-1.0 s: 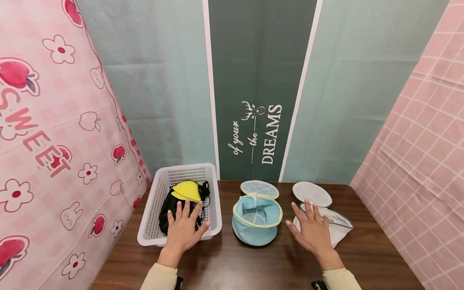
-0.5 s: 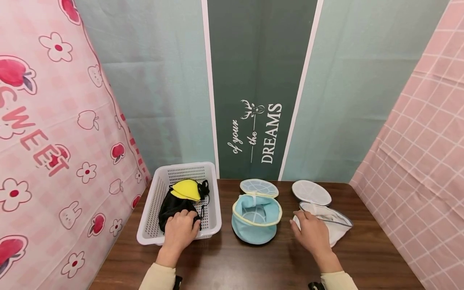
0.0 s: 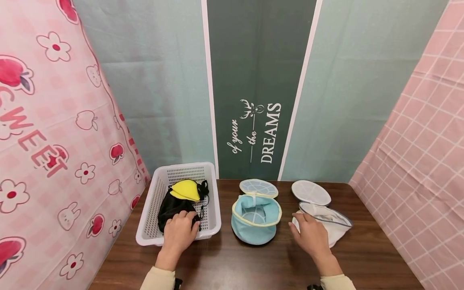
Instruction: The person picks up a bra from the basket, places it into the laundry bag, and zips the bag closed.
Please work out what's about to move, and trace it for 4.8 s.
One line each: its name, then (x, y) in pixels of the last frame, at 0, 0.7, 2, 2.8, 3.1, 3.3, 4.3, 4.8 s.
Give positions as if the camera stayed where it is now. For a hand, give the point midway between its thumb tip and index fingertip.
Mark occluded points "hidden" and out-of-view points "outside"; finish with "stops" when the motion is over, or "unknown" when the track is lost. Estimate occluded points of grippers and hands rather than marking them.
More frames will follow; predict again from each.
black bra: (175, 209) (175, 209) (175, 209) (175, 209) (175, 209) (175, 209) (182, 216) (186, 215)
left hand: (199, 220) (195, 217) (179, 208) (177, 211) (178, 211) (177, 210) (172, 214) (175, 217)
right hand: (299, 222) (292, 220) (287, 212) (286, 213) (284, 219) stops

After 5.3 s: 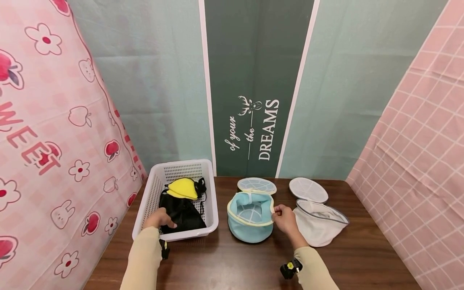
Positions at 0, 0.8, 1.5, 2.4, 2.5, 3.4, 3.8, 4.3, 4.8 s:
left hand: (171, 221) (180, 220) (174, 213) (169, 214) (168, 214) (166, 209) (168, 208) (171, 204) (172, 197)

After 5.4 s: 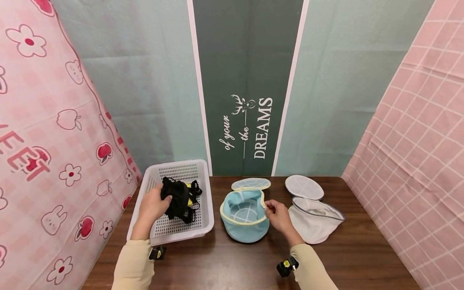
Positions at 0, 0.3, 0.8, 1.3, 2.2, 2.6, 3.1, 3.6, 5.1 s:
black bra: (178, 199) (178, 195) (181, 186) (189, 182) (201, 171) (209, 171) (221, 176) (233, 184) (239, 194)
left hand: (168, 192) (170, 190) (172, 187) (183, 185) (197, 183) (205, 184) (219, 187) (230, 194) (237, 200)

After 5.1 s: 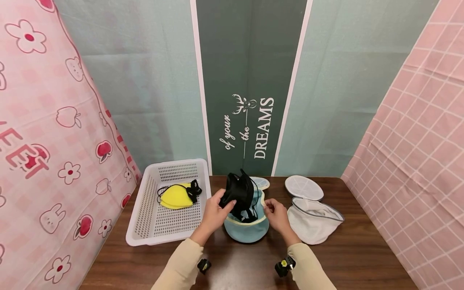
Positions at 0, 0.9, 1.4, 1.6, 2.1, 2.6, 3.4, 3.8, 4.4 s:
black bra: (240, 194) (244, 202) (246, 202) (244, 202) (248, 204) stops
left hand: (238, 200) (244, 203) (240, 211) (240, 209) (246, 211) (249, 212) (251, 215) (256, 213) (260, 212)

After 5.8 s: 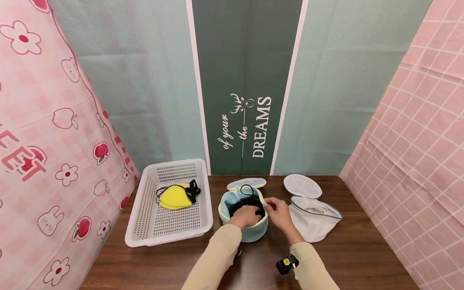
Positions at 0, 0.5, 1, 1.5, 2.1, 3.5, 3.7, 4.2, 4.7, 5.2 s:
left hand: (266, 215) (266, 216) (262, 210) (248, 203) (239, 206) (230, 204) (230, 204) (230, 203) stops
right hand: (269, 204) (269, 204) (269, 205) (270, 206) (271, 206) (272, 207) (272, 208) (274, 206) (275, 203) (275, 196)

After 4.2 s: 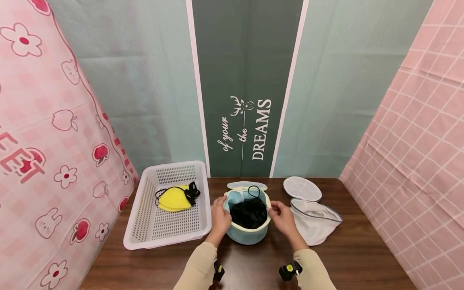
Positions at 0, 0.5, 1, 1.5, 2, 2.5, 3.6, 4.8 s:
right hand: (274, 208) (275, 205) (275, 198) (275, 192) (273, 188) (270, 187) (273, 180) (277, 178)

